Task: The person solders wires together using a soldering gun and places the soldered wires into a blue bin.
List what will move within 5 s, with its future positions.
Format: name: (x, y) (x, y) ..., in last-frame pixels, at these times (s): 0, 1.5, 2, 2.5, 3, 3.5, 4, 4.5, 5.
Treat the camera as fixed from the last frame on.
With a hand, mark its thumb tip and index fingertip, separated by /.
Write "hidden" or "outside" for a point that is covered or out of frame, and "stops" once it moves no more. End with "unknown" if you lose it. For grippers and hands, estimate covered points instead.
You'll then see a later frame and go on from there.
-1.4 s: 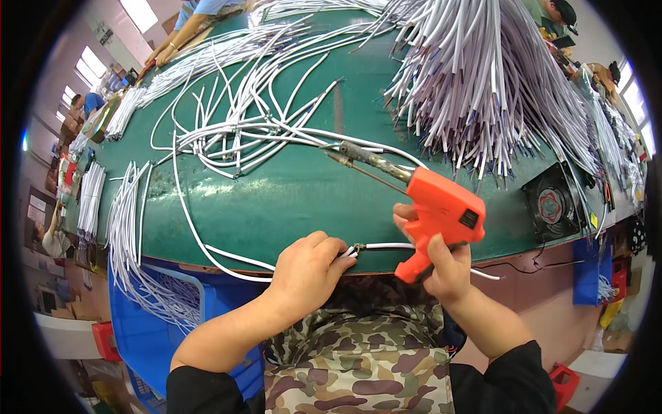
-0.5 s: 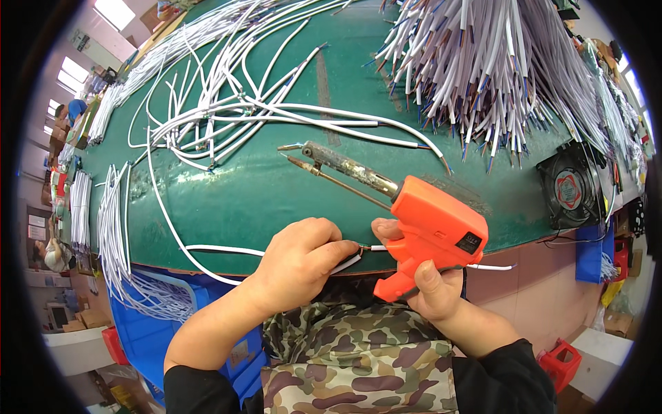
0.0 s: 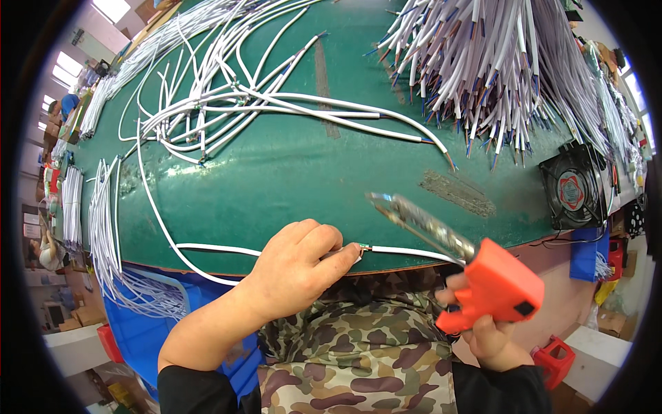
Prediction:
orange soldering gun: (494, 277) (468, 320) (469, 321) (468, 321) (479, 325) (481, 325) (482, 323) (484, 321) (521, 307)
white branched cable with small circuit board: (364, 248) (364, 247) hidden hidden hidden (365, 247) (364, 247) (363, 247) (348, 266)
right hand: (486, 322)/(467, 273) (447, 344)/(447, 332) (444, 340)/(445, 329) (445, 344)/(447, 334) (449, 348)/(453, 329) (453, 344)/(456, 322) (456, 344)/(455, 325) (458, 346)/(458, 323) (479, 346)/(483, 305)

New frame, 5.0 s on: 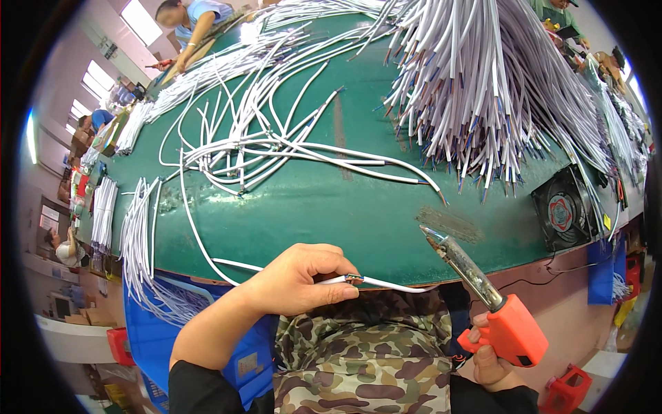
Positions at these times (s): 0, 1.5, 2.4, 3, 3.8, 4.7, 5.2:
orange soldering gun: (511, 323) (474, 244) (448, 230) (437, 222) (413, 205) (468, 299) (462, 300)
white branched cable with small circuit board: (353, 278) (382, 282) (373, 271) (365, 254) (352, 241) (355, 246) (355, 246)
left hand: (354, 298)/(356, 282) (381, 293)/(390, 279) (369, 280)/(385, 270) (359, 261)/(377, 257) (333, 257)/(341, 245) (331, 272)/(349, 249) unknown
right hand: (470, 359)/(476, 323) (457, 294)/(442, 249) (436, 284)/(418, 238) (423, 273)/(411, 228) (410, 249)/(402, 214) (456, 314)/(455, 309) (450, 314)/(458, 314)

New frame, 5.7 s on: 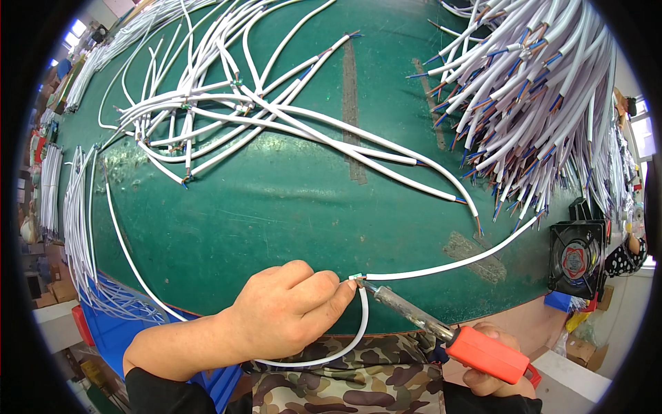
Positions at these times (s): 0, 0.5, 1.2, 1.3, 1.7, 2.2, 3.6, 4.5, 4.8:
orange soldering gun: (476, 350) (484, 349) (509, 349) (515, 350) (550, 360) (551, 365) (503, 389) (559, 366) (562, 346)
white branched cable with small circuit board: (359, 277) (358, 277) (352, 276) (347, 278) (360, 339) (282, 358) (309, 410) hidden hidden
left hand: (323, 306)/(349, 284) (324, 304)/(348, 285) (330, 286)/(346, 267) (327, 291)/(334, 263) (348, 366)/(355, 352) (293, 373)/(303, 362) outside/(315, 412) unknown
right hand: (462, 367)/(467, 361) (465, 366)/(462, 355) (491, 387)/(487, 339) (498, 386)/(494, 340) (527, 393)/(531, 349) (524, 398)/(535, 351) outside/(474, 379) (531, 404)/(555, 342) (526, 393)/(547, 324)

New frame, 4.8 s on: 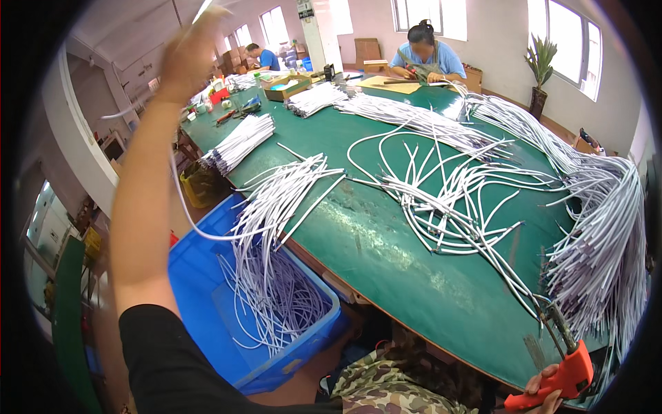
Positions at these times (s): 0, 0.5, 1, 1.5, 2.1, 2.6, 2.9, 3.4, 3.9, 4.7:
orange soldering gun: (573, 367) (556, 331) (544, 320) (533, 315) (534, 327) (544, 338) (550, 341) (537, 332) (523, 317) (515, 325)
white branched cable with small circuit board: (174, 135) (279, 185) hidden hidden hidden hidden hidden hidden hidden hidden
bundle of white soldered cables: (265, 212) (265, 212) (287, 204) (284, 200) (275, 216) (270, 256) (224, 262) (185, 300) (250, 310) (269, 318)
left hand: (219, 34)/(223, 19) (329, 194)/(328, 173) (308, 170)/(300, 155) (303, 159)/(297, 158) (299, 207)/(284, 169) (278, 237)/(251, 206) (217, 235)/(207, 222) (159, 255)/(166, 254) (240, 284)/(217, 281) (263, 316)/(246, 314)
right hand: (553, 397)/(566, 360) (544, 354)/(551, 324) (530, 342)/(536, 318) (517, 337)/(526, 314) (518, 349)/(527, 322) (533, 362)/(534, 336) (540, 366)/(538, 335) (529, 357)/(526, 327) (512, 349)/(519, 319) (498, 356)/(511, 323)

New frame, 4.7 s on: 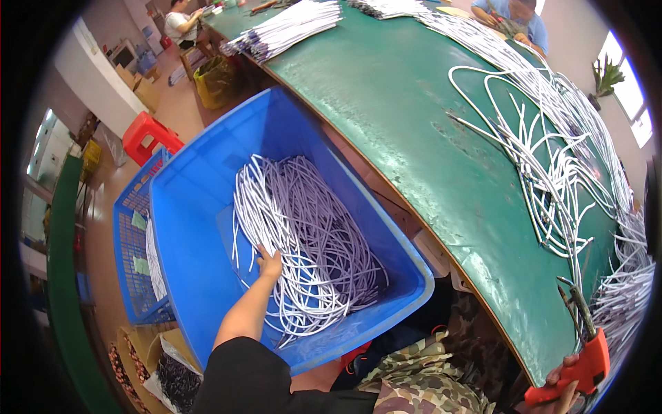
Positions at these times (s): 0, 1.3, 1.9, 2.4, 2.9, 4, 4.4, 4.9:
orange soldering gun: (592, 358) hidden (559, 403) hidden outside (570, 364) (565, 370) (556, 387)
bundle of white soldered cables: (284, 254) (313, 235) stops
white branched cable with small circuit board: hidden hidden (547, 188) (625, 227) (527, 350) (537, 357) stops
left hand: (277, 251)/(256, 245) (305, 169)/(301, 168) (541, 188)/(550, 190) (620, 237)/(618, 234) (520, 355)/(540, 338) (526, 357)/(537, 356) stops

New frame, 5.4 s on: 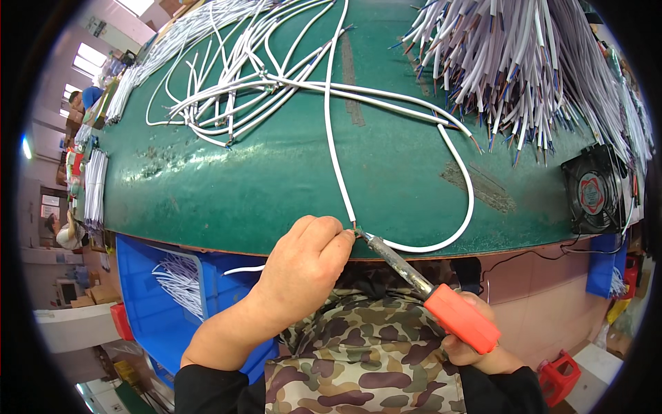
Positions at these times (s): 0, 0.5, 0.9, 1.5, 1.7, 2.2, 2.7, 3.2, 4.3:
orange soldering gun: (453, 313) (446, 314) (440, 319) (453, 322) (452, 319) (440, 315) (444, 318) (454, 318) (490, 285)
right hand: (434, 341)/(456, 301) (436, 338)/(436, 316) (429, 341)/(456, 300) (426, 347)/(455, 305) (425, 347)/(456, 305) (423, 346)/(453, 304) (426, 345)/(455, 304) (426, 347)/(457, 307) (462, 326)/(461, 293)

